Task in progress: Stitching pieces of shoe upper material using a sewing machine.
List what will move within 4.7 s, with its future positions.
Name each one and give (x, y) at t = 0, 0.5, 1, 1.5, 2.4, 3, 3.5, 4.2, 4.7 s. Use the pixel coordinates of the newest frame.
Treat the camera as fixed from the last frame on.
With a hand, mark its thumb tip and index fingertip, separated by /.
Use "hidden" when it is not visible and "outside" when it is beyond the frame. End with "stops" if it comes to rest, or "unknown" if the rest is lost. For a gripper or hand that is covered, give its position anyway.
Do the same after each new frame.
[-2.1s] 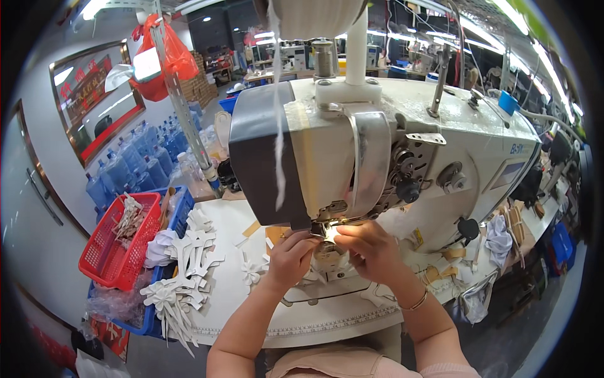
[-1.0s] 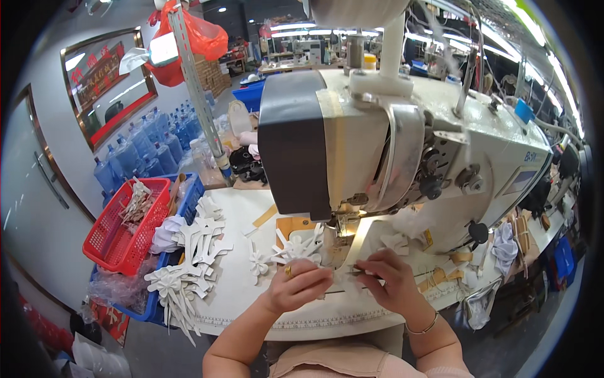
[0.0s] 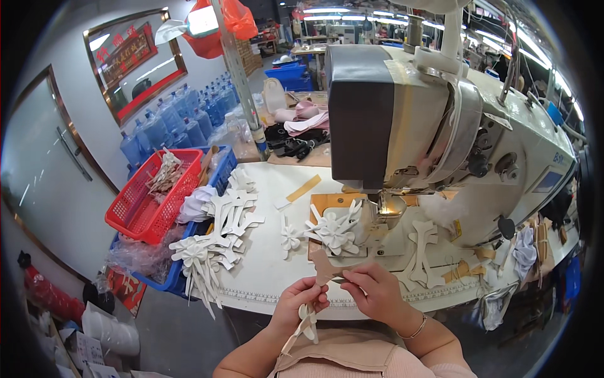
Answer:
small metal thread snips: (343, 280) (342, 278) (350, 263) (338, 259) (430, 269) (429, 262) (409, 260) (394, 270) (422, 224)
white T-strap with attached flower: (314, 295) (319, 295) (324, 296) (323, 296) (232, 207) hidden hidden hidden hidden
white leather flower with stem: (290, 238) (290, 238) (290, 238) (290, 238) (290, 238) (253, 203) (353, 267) (354, 271) (359, 216)
white leather T-strap: (421, 251) (421, 251) (421, 251) (421, 251) (421, 251) (451, 241) (439, 243) (426, 235) (411, 208)
right hand: (344, 287)/(346, 275) (342, 285)/(346, 275) (349, 269)/(353, 259) (343, 262)/(344, 256) (428, 263)/(434, 269) (419, 266)/(427, 265) (394, 253)/(396, 266) (378, 268)/(378, 265) (402, 209)/(404, 206)

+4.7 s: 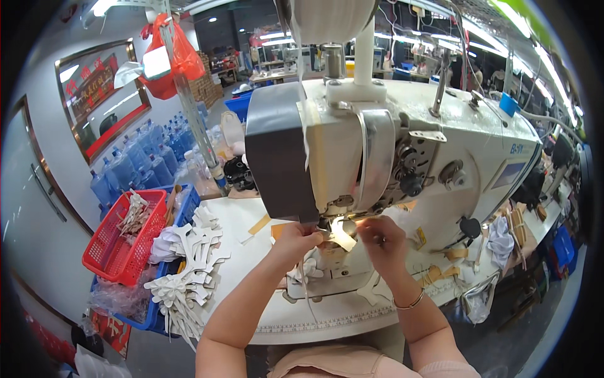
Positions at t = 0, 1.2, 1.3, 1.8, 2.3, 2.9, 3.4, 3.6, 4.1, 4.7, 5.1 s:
small metal thread snips: (380, 240) hidden hidden (362, 223) (361, 229) (351, 253) hidden hidden hidden hidden hidden
white leather flower with stem: (316, 242) (313, 240) (313, 240) (352, 263) (341, 267) (299, 264) (327, 230) (326, 230) (322, 232) (331, 237) (330, 235)
white leather T-strap: (342, 236) (329, 226) (330, 226) (334, 222) (330, 228) (321, 238) (313, 266) (307, 268) (300, 251) (336, 233) (334, 227)
left hand: (324, 240)/(325, 240) (330, 222)/(331, 215) (328, 223)/(330, 217) (323, 248)/(329, 241) (329, 249)/(335, 242) (320, 222)/(319, 216) (323, 239)/(321, 230) (324, 236)/(322, 229) (324, 215)/(324, 202) (323, 239)/(321, 235) (325, 238)/(322, 235)
right hand: (357, 229)/(359, 225) (341, 240)/(341, 229) (341, 239)/(341, 229) (344, 225)/(344, 219) (346, 224)/(346, 223) (351, 249)/(346, 239) (357, 234)/(346, 226) (358, 234)/(346, 227) (357, 243)/(348, 230) (358, 254)/(350, 242) (356, 249)/(345, 237)

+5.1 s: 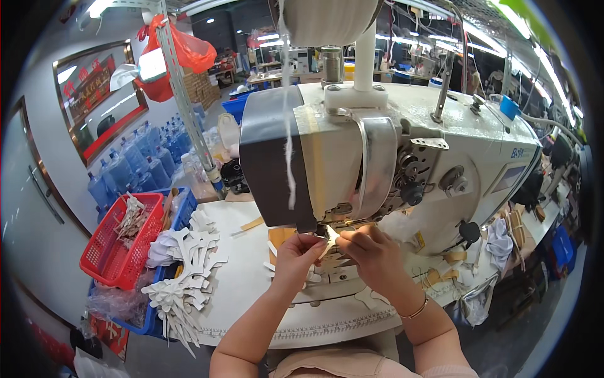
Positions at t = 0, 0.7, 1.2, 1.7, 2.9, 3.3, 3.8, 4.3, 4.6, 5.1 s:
small metal thread snips: hidden hidden hidden hidden (315, 310) (315, 313) (362, 290) (385, 290) (373, 292) (393, 284)
white leather flower with stem: (327, 242) (327, 240) (325, 239) (319, 252) (282, 348) (286, 349) (168, 285) hidden hidden hidden
white leather T-strap: (332, 236) (341, 239) (335, 234) (339, 237) (298, 301) (299, 302) (178, 250) hidden hidden hidden
white leather flower with stem: hidden hidden hidden hidden hidden hidden hidden (296, 284) (310, 273) (253, 273)
left hand: (323, 243)/(319, 241) (314, 245)/(319, 239) (314, 243)/(320, 241) (317, 247)/(323, 243) (291, 319)/(295, 312) (295, 320)/(299, 313) (170, 273)/(174, 269) (270, 280)/(270, 274) (308, 285)/(311, 270) (265, 283)/(247, 267)
right hand: (354, 255)/(343, 243) (353, 240)/(346, 232) (355, 251)/(340, 240) (360, 249)/(356, 235) (320, 320)/(319, 307) (315, 317)/(316, 306) (359, 292)/(360, 283) (375, 295)/(386, 295) (362, 304)/(374, 294) (382, 297)/(394, 280)

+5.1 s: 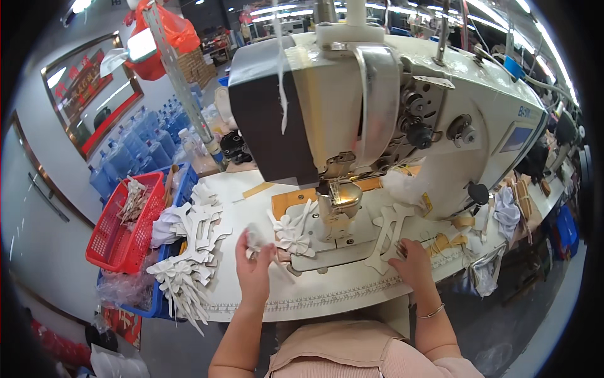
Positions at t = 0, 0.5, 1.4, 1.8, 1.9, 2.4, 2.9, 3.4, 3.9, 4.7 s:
small metal thread snips: (401, 249) (404, 243) (389, 250) (388, 257) (382, 262) (371, 264) (368, 263) (378, 212) (367, 201) hidden
white leather flower with stem: (257, 242) (291, 276) (277, 292) (307, 271) (316, 270) (322, 271) (328, 269) (321, 210) stops
white leather T-strap: (394, 232) (400, 228) (392, 231) (365, 232) (363, 236) (360, 235) (365, 231) (344, 201) (338, 192) (335, 193)
left hand: (269, 251)/(251, 236) (296, 282)/(295, 272) (278, 308)/(282, 304) (317, 270)/(317, 265) (329, 271)/(325, 268) (336, 270)/(329, 269) (340, 271)/(333, 268) (329, 203)/(329, 207) (326, 200)/(325, 201) (328, 198)/(326, 196)
right hand: (390, 263)/(402, 245) (393, 255)/(404, 245) (378, 259)/(392, 231) (366, 259)/(368, 243) (361, 262)/(361, 254) (350, 269)/(352, 263) (347, 271)/(345, 263) (358, 203)/(360, 198) (346, 207)/(353, 191) (348, 211)/(344, 193)

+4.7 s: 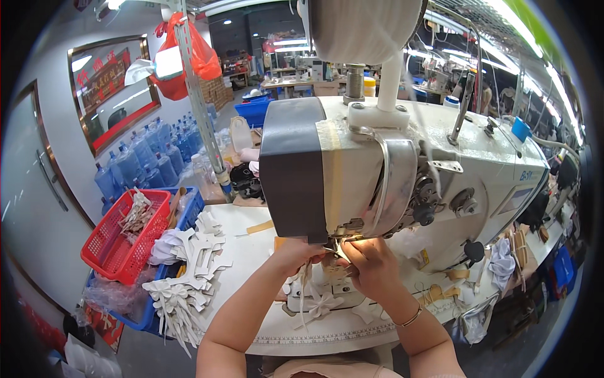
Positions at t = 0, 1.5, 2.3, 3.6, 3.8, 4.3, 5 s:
white leather flower with stem: (318, 258) (343, 289) (327, 250) (331, 255) (330, 255) (331, 252) (327, 250)
white leather T-strap: (339, 250) (341, 251) (304, 294) (338, 251) (337, 248) stops
left hand: (329, 247)/(328, 245) (329, 265)/(337, 258) (328, 255)/(326, 247) (325, 255)/(324, 250) (326, 254)/(326, 249) (321, 256)/(325, 255) (320, 251)/(325, 250)
right hand: (347, 261)/(346, 245) (351, 242)/(354, 235) (360, 254)/(350, 244) (356, 269)/(347, 254) stops

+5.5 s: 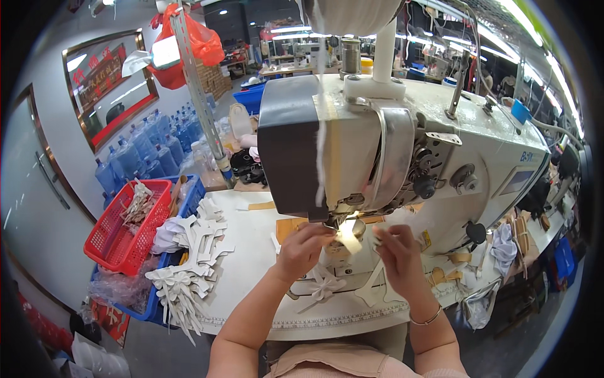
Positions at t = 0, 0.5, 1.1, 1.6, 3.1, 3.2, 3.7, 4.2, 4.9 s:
small metal thread snips: (379, 242) (336, 287) (317, 296) (318, 294) (392, 294) (376, 291) (387, 288) (377, 293) (372, 293)
white leather flower with stem: (327, 241) (317, 281) (286, 340) (289, 340) hidden hidden hidden hidden hidden
white leather T-strap: (348, 236) (351, 248) (303, 287) (306, 289) hidden hidden hidden hidden hidden
white leather flower with stem: (326, 286) hidden hidden hidden (322, 290) (318, 295) (321, 295) (327, 297) (324, 299)
white leather T-strap: (372, 284) (372, 284) (372, 284) (372, 284) (372, 284) (383, 269) (375, 278) (371, 275) (362, 277)
left hand: (323, 244)/(329, 242) (314, 294)/(323, 293) (298, 306)/(303, 298) (303, 308)/(308, 300) (313, 309)/(326, 306) (316, 313)/(321, 307) (330, 298)/(331, 294) (340, 297)/(337, 295) (336, 299)/(333, 296)
right hand: (379, 251)/(378, 232) (339, 296)/(342, 284) (323, 305)/(323, 294) (320, 298)/(320, 288) (382, 295)/(388, 295) (371, 297)/(378, 292) (367, 295)/(376, 269) (356, 295)/(358, 284) (352, 297)/(354, 288)

